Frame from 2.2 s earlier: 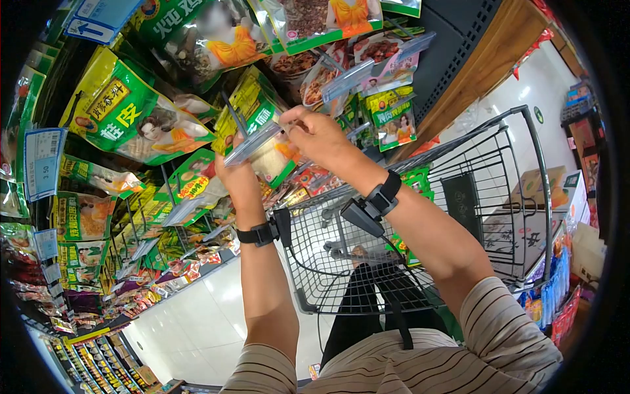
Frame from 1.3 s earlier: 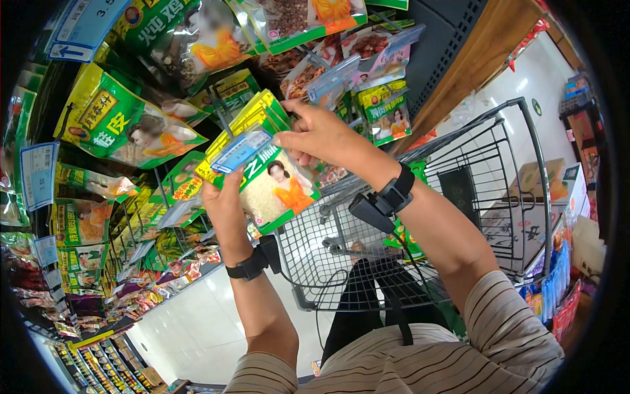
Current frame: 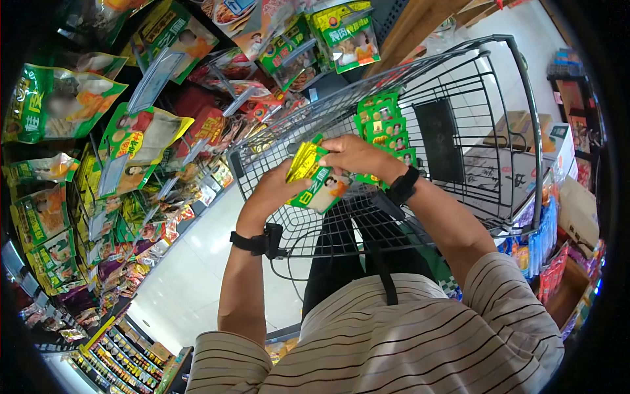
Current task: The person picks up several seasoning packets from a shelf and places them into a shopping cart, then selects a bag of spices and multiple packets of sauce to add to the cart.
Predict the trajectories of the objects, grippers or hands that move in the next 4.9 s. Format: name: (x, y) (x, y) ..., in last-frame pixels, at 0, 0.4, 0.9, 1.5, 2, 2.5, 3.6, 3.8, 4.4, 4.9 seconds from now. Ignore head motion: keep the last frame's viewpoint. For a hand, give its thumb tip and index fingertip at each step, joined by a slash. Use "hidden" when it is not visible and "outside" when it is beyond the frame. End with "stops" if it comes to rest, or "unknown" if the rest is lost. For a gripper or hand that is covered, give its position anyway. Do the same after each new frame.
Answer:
bunch of green-and-yellow sesame packets: (317, 178) (323, 177) (304, 181) (311, 200) (314, 197) (311, 216) stops
bunch of green-and-yellow sesame packets: (175, 41) (175, 41) (175, 41) (175, 41) (175, 41) (175, 41) (183, 62) (193, 80) (244, 142) (316, 171)
left hand: (308, 181)/(303, 171) (320, 181)/(319, 167) (311, 195)/(315, 192) (323, 238)/(315, 227) (315, 205)/(310, 201) (162, 71)/(152, 69) (160, 88)/(153, 77) (158, 96)/(159, 85) (210, 135)/(214, 117) (297, 173)/(293, 164)
right hand: (322, 163)/(319, 162) (348, 170)/(344, 168) (361, 171)/(356, 169) (358, 180)/(354, 178) (351, 174)/(349, 176) (336, 184)/(334, 182) (332, 184)/(331, 186) (333, 184)/(331, 185) (304, 156)/(301, 120) (331, 162)/(327, 155)

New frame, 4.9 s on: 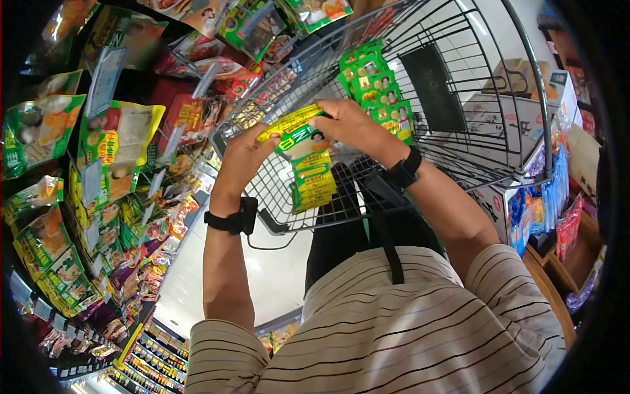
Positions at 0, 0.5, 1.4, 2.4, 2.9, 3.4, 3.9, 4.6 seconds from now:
bunch of green-and-yellow sesame packets: (299, 135) (302, 126) (316, 141) (296, 150) (294, 156) stops
left hand: (277, 140)/(273, 132) (294, 138)/(293, 139) (324, 147)/(330, 123) (315, 162)/(313, 155) (165, 58)/(180, 47) (137, 17)/(135, 15) (140, 17)/(129, 11) unknown
right hand: (311, 122)/(307, 116) (430, 234)/(396, 245) (506, 204)/(495, 220) (420, 192)/(382, 198) (379, 185)/(338, 183) (289, 91)/(266, 97) (280, 76)/(265, 84) (298, 80)/(283, 86)

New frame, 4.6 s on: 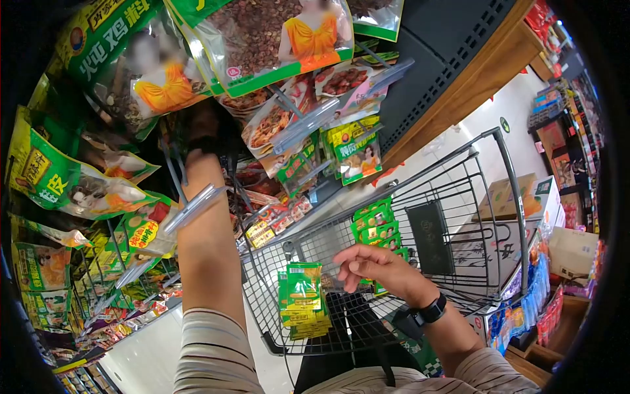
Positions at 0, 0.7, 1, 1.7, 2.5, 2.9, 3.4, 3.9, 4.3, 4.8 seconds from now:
red-and-white sauce packets: (282, 133) (282, 133) (282, 133) (281, 138) (298, 169) (333, 214) (361, 279) (347, 300) stops
right hand: (352, 263)/(336, 260) (347, 253)/(331, 251) (345, 252)/(329, 250) (329, 192)/(319, 160) (333, 189)/(322, 178) (381, 214)/(353, 222) (395, 271)/(389, 270) (389, 284)/(387, 287) (388, 285)/(383, 286) (379, 281)/(373, 280)

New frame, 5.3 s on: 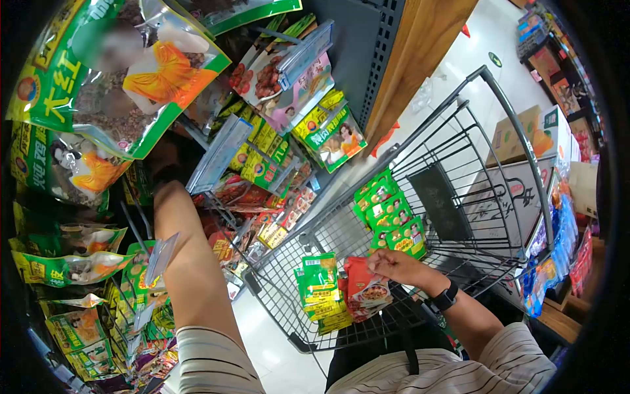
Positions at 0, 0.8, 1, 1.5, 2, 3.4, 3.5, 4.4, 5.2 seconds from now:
red-and-white sauce packets: (205, 103) (202, 112) (204, 121) (212, 156) (201, 171) (211, 164) (212, 164) (248, 203) (367, 276)
left hand: (165, 134)/(158, 128) (160, 137)/(156, 125) (168, 147)/(165, 139) (177, 152)/(173, 137) (179, 158)/(166, 153) (206, 164)/(184, 157) (214, 167)/(184, 161) (200, 196)/(203, 183) (349, 271)/(348, 263)
right hand: (372, 267)/(370, 267) (368, 272)/(365, 271) (366, 275)/(362, 274) (361, 279)/(357, 279) (356, 289)/(349, 286) (366, 296)/(362, 295) (365, 296)/(362, 294) (363, 298)/(360, 293) (401, 252)/(397, 252)

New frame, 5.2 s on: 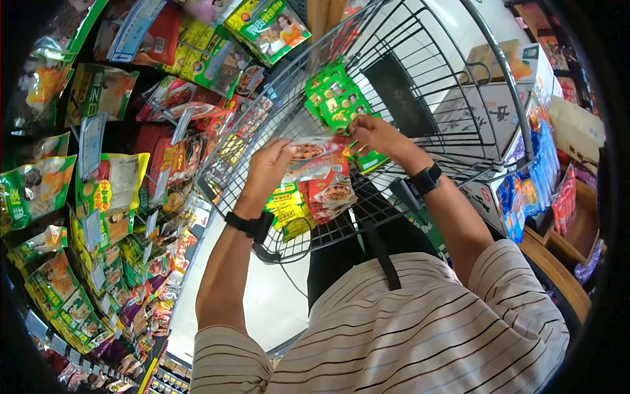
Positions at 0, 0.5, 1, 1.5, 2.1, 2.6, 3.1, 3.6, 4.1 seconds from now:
red-and-white sauce packets: (315, 158) (326, 168) (328, 176) stops
red-and-white sauce packet: (146, 37) (146, 37) (146, 37) (146, 34) (179, 51) (259, 117) (319, 149) (310, 141) (310, 141)
left hand: (292, 151)/(292, 144) (317, 193)/(314, 194) (206, 120)/(207, 113) (118, 51)/(113, 53) (124, 80)/(139, 81) (226, 127)/(236, 125) (314, 180)/(315, 174) (148, 74)/(134, 75) (113, 62)/(116, 60)
right hand: (351, 131)/(349, 134) (348, 151)/(352, 148) (338, 155)/(338, 154) (339, 167)/(335, 163) (340, 172)/(337, 170) (349, 165)/(348, 168) (353, 162)/(351, 162) (340, 143)/(335, 147) (326, 133)/(321, 136)

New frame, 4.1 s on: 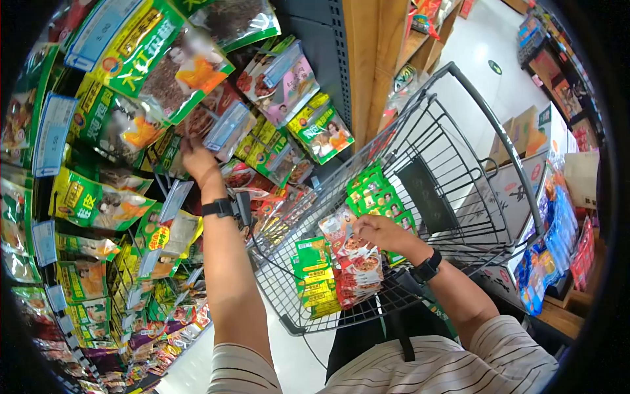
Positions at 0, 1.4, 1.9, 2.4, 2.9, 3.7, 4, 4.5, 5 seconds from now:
bunch of pink and green sauce packets: (279, 83) (279, 83) (279, 83) (283, 83) (280, 84) (301, 94) (304, 97) (308, 113) (324, 129)
left hand: (193, 133)/(195, 132) (187, 131)/(190, 130) (214, 144)/(205, 140) (268, 81)/(248, 80) (253, 80)/(245, 84) (271, 87)/(270, 87) (281, 91)/(282, 95) (283, 106)/(287, 106) (299, 125)/(304, 124)
right hand: (359, 230)/(355, 232) (370, 240)/(367, 243) (374, 238)/(371, 241) (383, 235)/(379, 239) (384, 235)/(381, 240) (384, 242)/(382, 246) stops

